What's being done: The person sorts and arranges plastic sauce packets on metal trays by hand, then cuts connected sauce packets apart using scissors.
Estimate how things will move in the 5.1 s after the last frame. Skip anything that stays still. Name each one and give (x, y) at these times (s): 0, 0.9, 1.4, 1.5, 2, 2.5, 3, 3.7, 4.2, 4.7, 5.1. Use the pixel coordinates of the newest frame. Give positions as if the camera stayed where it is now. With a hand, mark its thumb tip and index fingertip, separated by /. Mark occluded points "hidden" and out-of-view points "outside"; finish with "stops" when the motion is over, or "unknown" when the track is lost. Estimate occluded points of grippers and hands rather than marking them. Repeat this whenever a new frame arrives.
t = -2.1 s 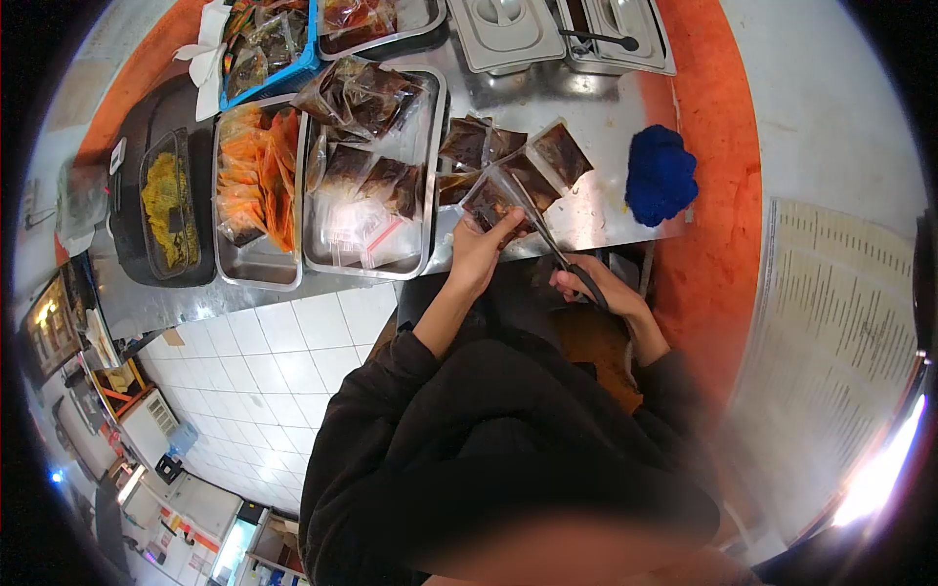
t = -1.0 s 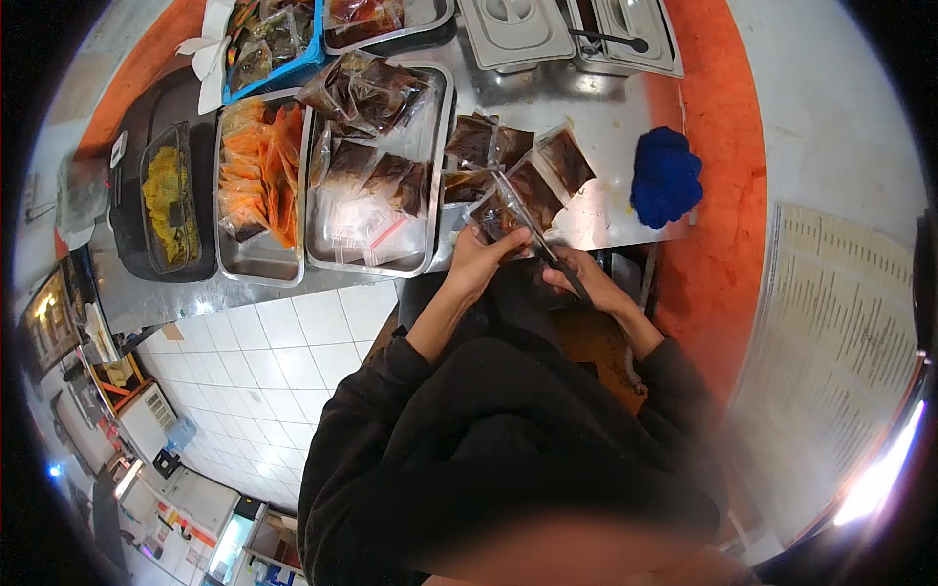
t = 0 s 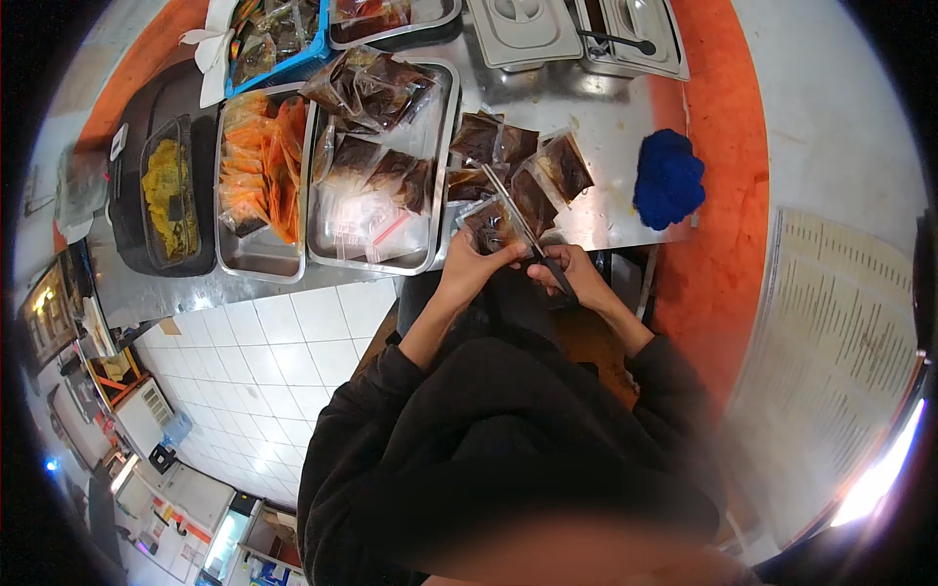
black-handled scissors: (531, 237) (528, 234) (638, 243) (633, 249) (599, 255) (576, 253) (550, 247) (532, 255) (528, 249) (524, 240) (523, 234)
brown sauce packet: (488, 227) (489, 238) (493, 137) stops
brown sauce packet: (564, 167) (570, 167) (570, 167) (570, 167) (533, 197) (512, 208) (504, 196) (480, 199) (479, 207) (482, 213) (483, 217)
left hand: (522, 245)/(512, 230) (516, 264)/(503, 232) (534, 196)/(517, 168) (542, 187)/(522, 164) (542, 188)/(532, 178) (534, 227)/(523, 178) (518, 216)/(524, 208) (506, 220)/(503, 216) (509, 232)/(505, 225) (508, 241)/(505, 231) (510, 245)/(503, 234)
right hand: (527, 270)/(532, 271) (526, 261)/(530, 265) (630, 269)/(639, 278) (629, 277)/(642, 287) (609, 294)/(610, 298) (581, 279)/(585, 293) (545, 283)/(559, 276) (526, 282)/(525, 289) (519, 281)/(526, 284) (515, 274)/(518, 275) (514, 270)/(511, 267)

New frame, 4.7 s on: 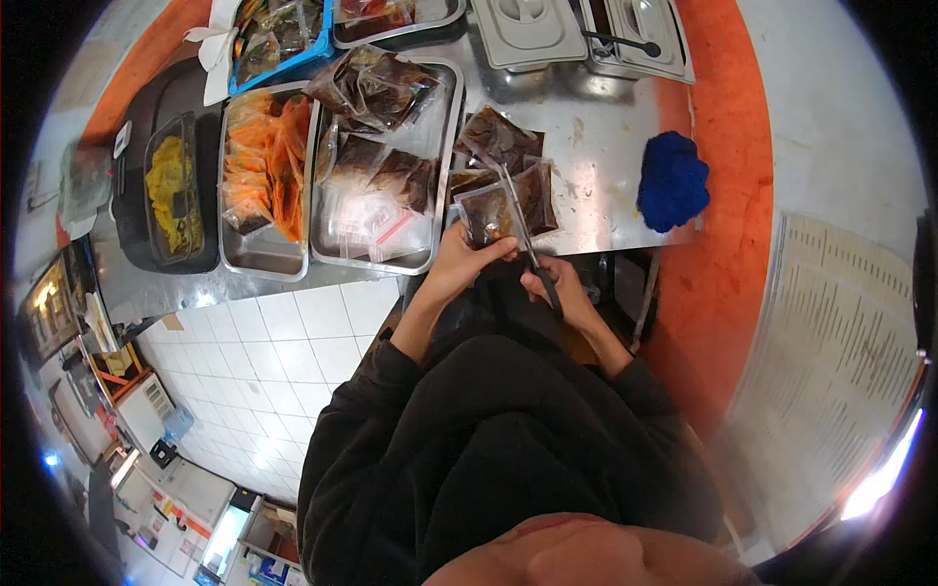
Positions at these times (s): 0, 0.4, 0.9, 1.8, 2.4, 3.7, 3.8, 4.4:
black-handled scissors: (528, 242) (526, 235) (523, 235) (539, 225) (622, 245) (541, 263) stops
brown sauce packet: (485, 214) (486, 218) (486, 224) (492, 244) (490, 143) stops
left hand: (511, 243)/(509, 233) (513, 247)/(506, 235) (510, 252)/(501, 241) (507, 271)/(500, 252) (536, 204)/(517, 198) (523, 230)/(513, 200) (521, 232)/(514, 203) (523, 245)/(520, 220)
right hand: (518, 275)/(521, 276) (517, 271)/(513, 268) (514, 272)/(512, 269) (527, 264)/(530, 263) (611, 265)/(607, 268) (540, 298)/(543, 300) (540, 295)/(541, 300) (531, 300)/(539, 299)

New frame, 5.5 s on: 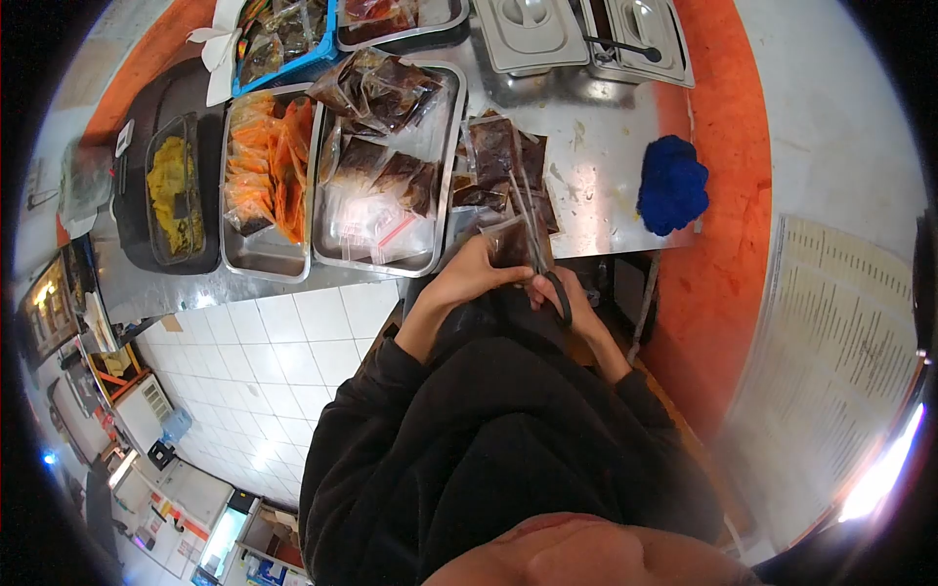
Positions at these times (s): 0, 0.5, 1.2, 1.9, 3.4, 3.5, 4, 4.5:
black-handled scissors: (536, 242) (612, 213) (606, 153) stops
brown sauce packet: (506, 243) (509, 190) hidden hidden hidden hidden hidden hidden
stack of brown sauce packets: hidden hidden hidden (591, 176) (498, 194) (503, 200) (498, 205) (487, 191)
left hand: (533, 272)/(531, 245) (512, 203)/(504, 194) (501, 153)/(488, 129) (474, 147)/(473, 109) (452, 152)/(491, 127) (449, 148)/(492, 128) (453, 155)/(491, 138) (472, 174)/(494, 151)
right hand: (534, 278)/(531, 289) (589, 229)/(599, 225) (557, 172)/(576, 138) (617, 172)/(606, 149) (509, 207)/(532, 158) (517, 220)/(540, 165) (515, 217)/(535, 190) (515, 202)/(526, 193)

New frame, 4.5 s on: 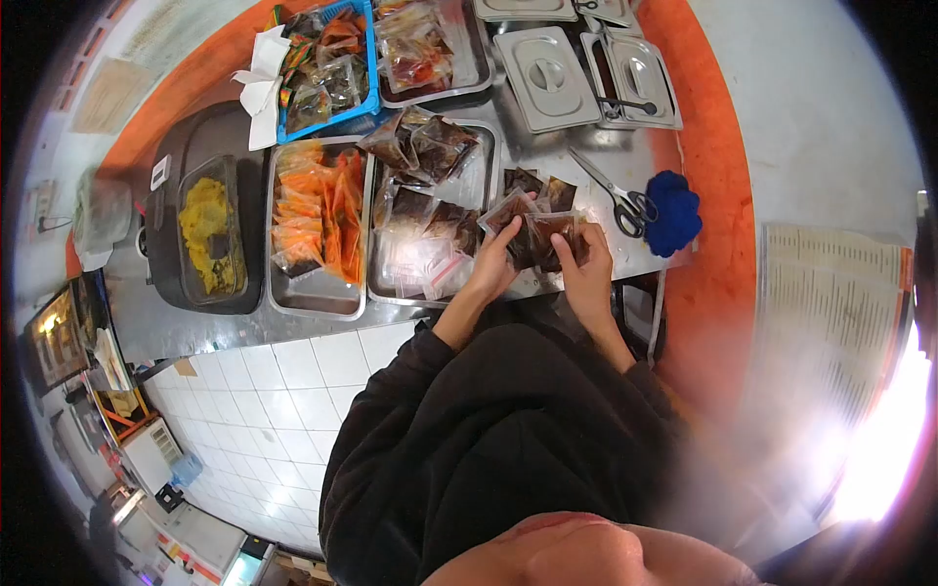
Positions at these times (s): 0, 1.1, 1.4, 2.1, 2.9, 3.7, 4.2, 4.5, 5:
stack of brown sauce packets: (533, 231) (481, 255) (470, 264) (471, 242) (434, 193) (479, 99) outside outside outside
left hand: (521, 218)/(534, 199) (448, 222)/(463, 206) (442, 242)/(477, 227) (464, 230)/(463, 204) (411, 182)/(419, 161) (434, 72)/(430, 54) (441, 101)/(452, 84) (427, 100)/(436, 87) (412, 86)/(421, 62)
right hand: (557, 239)/(564, 231) (495, 229)/(489, 219) (510, 221)/(512, 199) (483, 220)/(480, 214) (516, 193)/(541, 179) (447, 84)/(447, 79) outside outside outside

